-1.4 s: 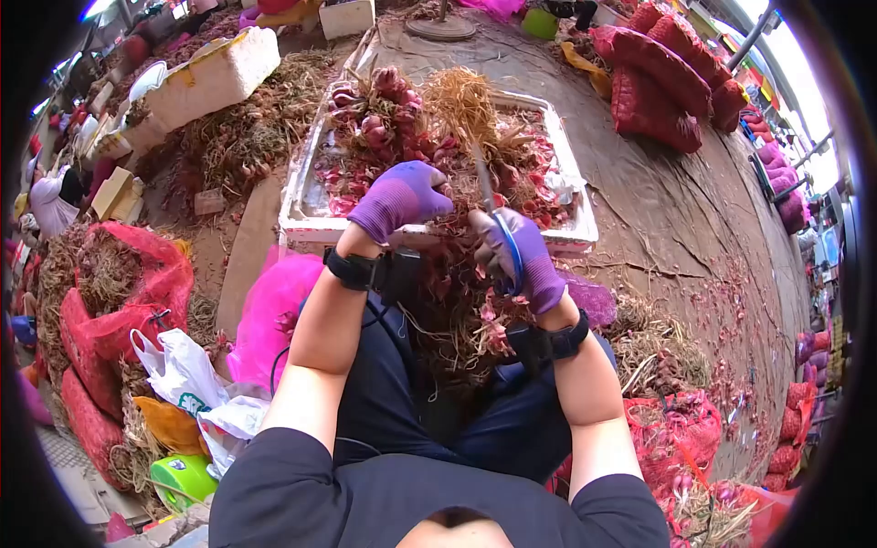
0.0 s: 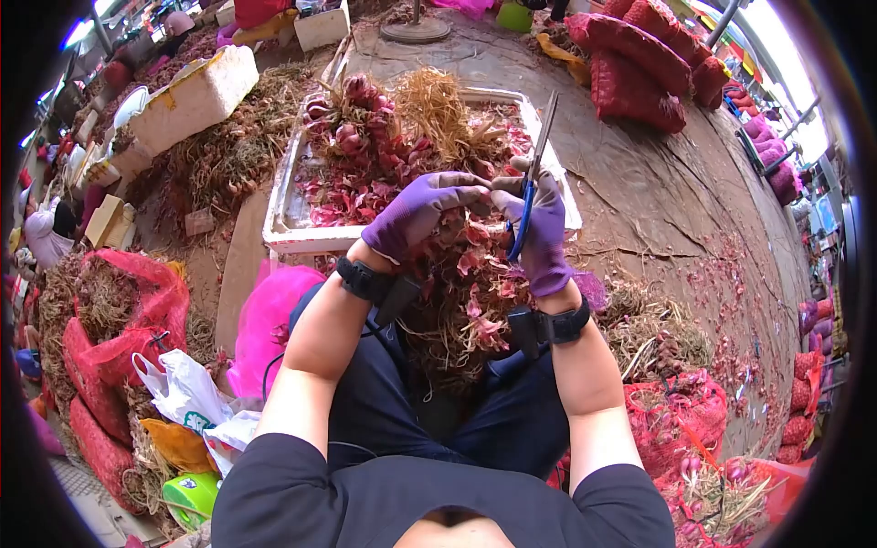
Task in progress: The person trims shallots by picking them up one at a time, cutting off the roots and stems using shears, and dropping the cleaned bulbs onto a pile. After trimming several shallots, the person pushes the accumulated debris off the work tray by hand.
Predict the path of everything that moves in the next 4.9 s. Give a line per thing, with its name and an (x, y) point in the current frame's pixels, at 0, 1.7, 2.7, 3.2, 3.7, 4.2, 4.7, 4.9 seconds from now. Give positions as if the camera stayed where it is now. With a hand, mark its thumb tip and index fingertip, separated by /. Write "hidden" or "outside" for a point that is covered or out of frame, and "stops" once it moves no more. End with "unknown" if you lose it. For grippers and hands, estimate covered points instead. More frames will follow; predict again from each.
blue-handled shears: (532, 181) (551, 189) (551, 185) (480, 206) (462, 196) (521, 190) (527, 183) (510, 174)
red shallot with dry skin: hidden hidden (478, 142) (431, 136) (448, 152) (451, 156) (499, 187) (475, 184)
left hand: (478, 194)/(491, 190) (266, 316)/(266, 314) (478, 163)/(476, 154) (435, 122)/(440, 129) (453, 143)/(463, 148) (436, 135)/(455, 142) (500, 189)/(504, 178) (463, 190)/(477, 175)
right hand: (500, 193)/(514, 164) (546, 178)/(537, 176) (540, 173)/(545, 191) (481, 185)/(460, 209) (449, 192)/(442, 197) (503, 179)/(500, 175) (507, 187)/(517, 176) (493, 191)/(508, 168)

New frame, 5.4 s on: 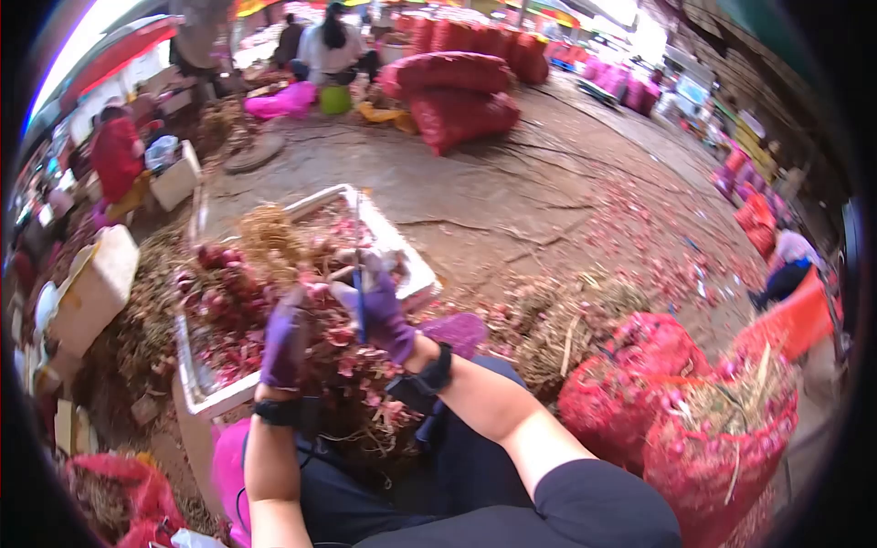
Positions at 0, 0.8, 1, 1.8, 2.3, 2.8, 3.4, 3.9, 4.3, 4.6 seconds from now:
blue-handled shears: (359, 274) (354, 273) (351, 273) (352, 277) (359, 268) (352, 274) (351, 273) (385, 252) (335, 300) (353, 272)
red shallot with dry skin: (314, 293) (299, 291) (303, 293) (314, 302) (322, 291) (318, 293) (324, 293) (327, 312) (322, 318) (325, 297)
left hand: (305, 291)/(318, 292) (282, 291)/(296, 283) (303, 296)/(305, 283) (299, 298)/(311, 289) (292, 291)/(302, 282) (309, 302)/(323, 289) (326, 313)/(319, 278) (314, 315)/(330, 285) (337, 329)/(313, 280) (314, 299)/(329, 289)
right hand: (334, 286)/(339, 260) (325, 288)/(337, 266) (325, 286)/(337, 263) (329, 298)/(334, 271) (337, 285)/(346, 258) (339, 294)/(338, 268) (337, 296)/(338, 266) (364, 270)/(374, 249) (331, 322)/(320, 294) (332, 292)/(337, 268)

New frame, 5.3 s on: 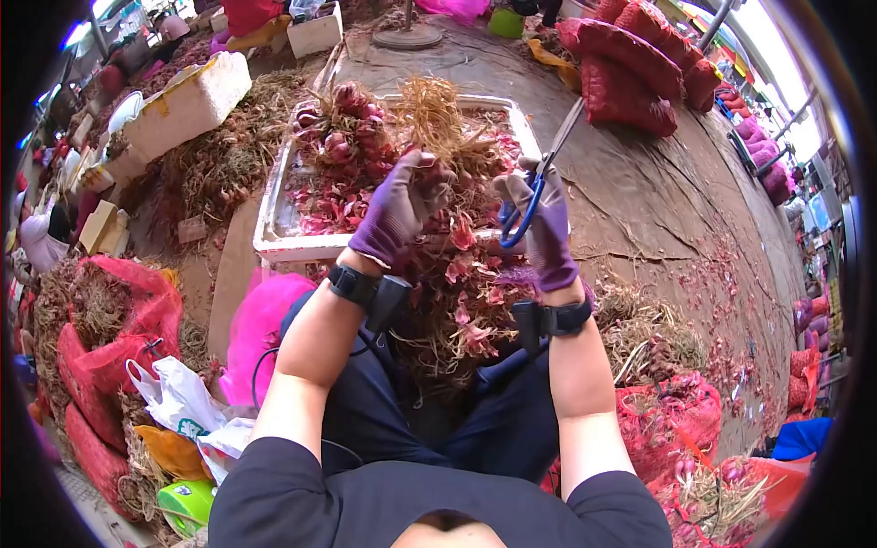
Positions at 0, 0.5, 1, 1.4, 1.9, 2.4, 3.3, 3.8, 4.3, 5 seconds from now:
blue-handled shears: (541, 173) (470, 210) (489, 202) (514, 190) (527, 185) (506, 198) (503, 195) (544, 185) (542, 183) (578, 175)
red shallot with dry skin: (432, 175) (430, 169) (438, 166) (462, 195) (477, 199) (460, 185) (475, 193) (489, 204) (472, 204) (470, 203)
left hand: (415, 153)/(432, 158) (435, 165)/(439, 149) (445, 173)/(431, 140) (449, 176)/(472, 175) (471, 188)/(488, 197) (454, 180)/(472, 177) (467, 187)/(486, 178) (494, 213)/(504, 182) (449, 202)/(476, 178) (430, 203)/(445, 201)
right hand: (512, 177)/(519, 167) (446, 228)/(474, 206) (462, 203)/(473, 213) (485, 200)/(492, 172) (500, 198)/(507, 176) (479, 189)/(490, 169) (486, 211)/(476, 195) (517, 189)/(524, 172) (520, 188)/(531, 166) (552, 183)/(549, 165)

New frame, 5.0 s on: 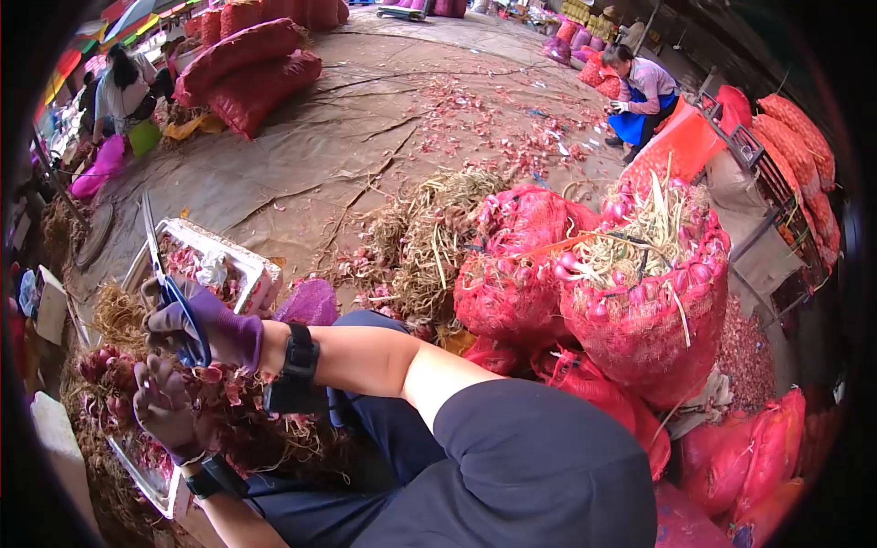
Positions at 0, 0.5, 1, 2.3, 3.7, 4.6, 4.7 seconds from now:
blue-handled shears: (164, 281) (165, 336) (203, 309) (194, 260) (203, 297) (195, 286) (195, 285)
red shallot with dry skin: (159, 377) (164, 356) (172, 359) hidden hidden hidden hidden
left hand: (147, 408)/(148, 398) (159, 364)/(155, 344) (158, 360)/(160, 341) outside (183, 291)/(175, 270) (191, 314)/(169, 299) (179, 303)/(167, 296)
right hand: (152, 318)/(149, 301) (171, 349)/(175, 329) (182, 308)/(182, 294) (181, 275)/(186, 263) (185, 309)/(194, 292) stops

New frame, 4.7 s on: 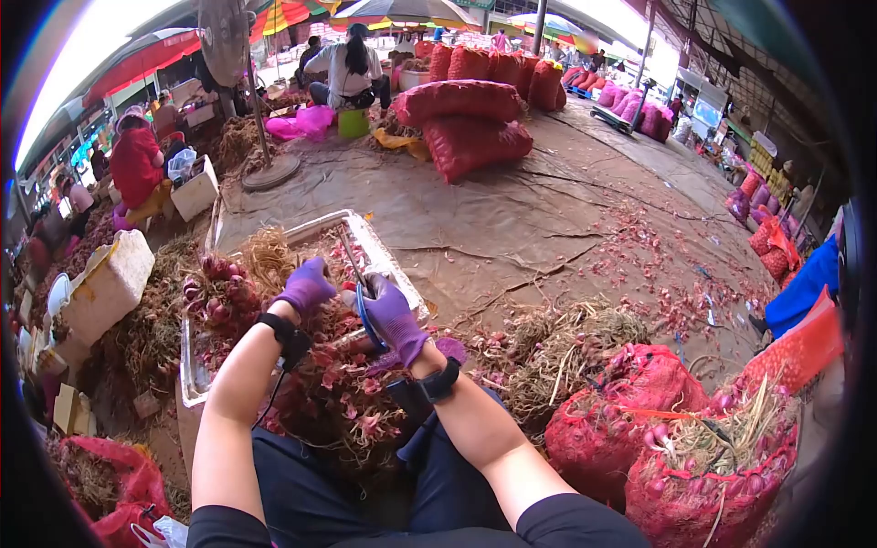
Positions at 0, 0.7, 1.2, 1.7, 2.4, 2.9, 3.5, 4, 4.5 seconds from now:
blue-handled shears: (360, 285) (339, 311) (317, 332) (309, 326) (306, 320) (339, 297) (331, 297) (344, 291) (350, 280)
red shallot with long stem: hidden (277, 275) (265, 291) (258, 297) (257, 308) (280, 298) (304, 300) (319, 309) (322, 305)
shallot bundle with straw-colored stalks: (273, 262) (312, 281) (308, 270) stops
left hand: (331, 285)/(323, 272) (287, 275)/(286, 275) (267, 282)/(270, 284) (244, 282)/(251, 281) (239, 302)/(250, 296) (265, 295)/(268, 287) (298, 310)/(302, 296) (317, 327)/(316, 310) (294, 309)/(291, 293)
right hand: (345, 293)/(360, 291) (330, 302)/(324, 314) (307, 324)/(310, 344) (295, 315)/(304, 334) (286, 318)/(295, 332) (315, 291)/(331, 295) (312, 306)/(321, 287) (324, 298)/(336, 288) (331, 295)/(340, 278)

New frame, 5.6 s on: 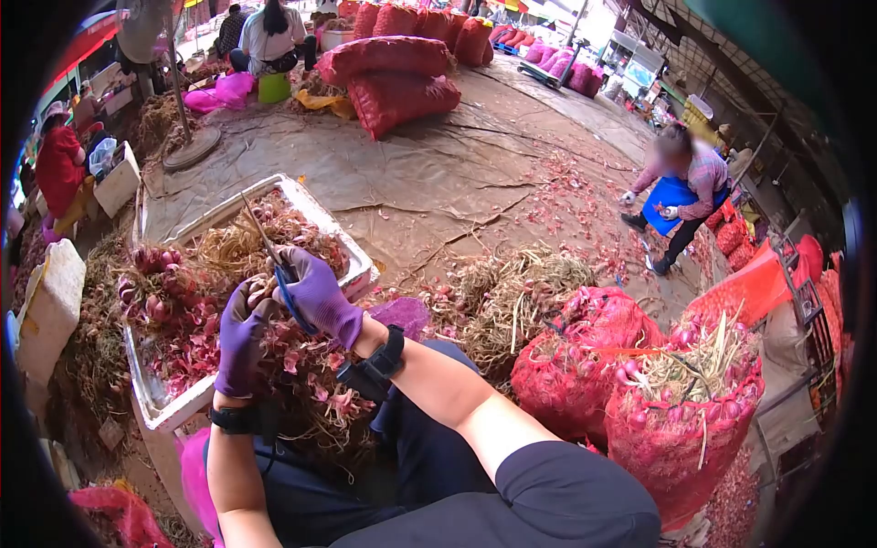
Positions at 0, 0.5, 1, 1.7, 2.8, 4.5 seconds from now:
blue-handled shears: (277, 267) (289, 259) (304, 241) (290, 263) (300, 252) (296, 249)
left hand: (270, 297)/(268, 276) (267, 293)/(268, 264) (276, 312)/(262, 268) (273, 304)/(273, 277) (252, 300)/(258, 276) (286, 300)/(292, 280)
right hand: (275, 291)/(272, 263) (278, 278)/(279, 247) (289, 245)/(291, 232) (277, 275)/(279, 253) (278, 269)/(280, 252) (293, 248)/(303, 244)

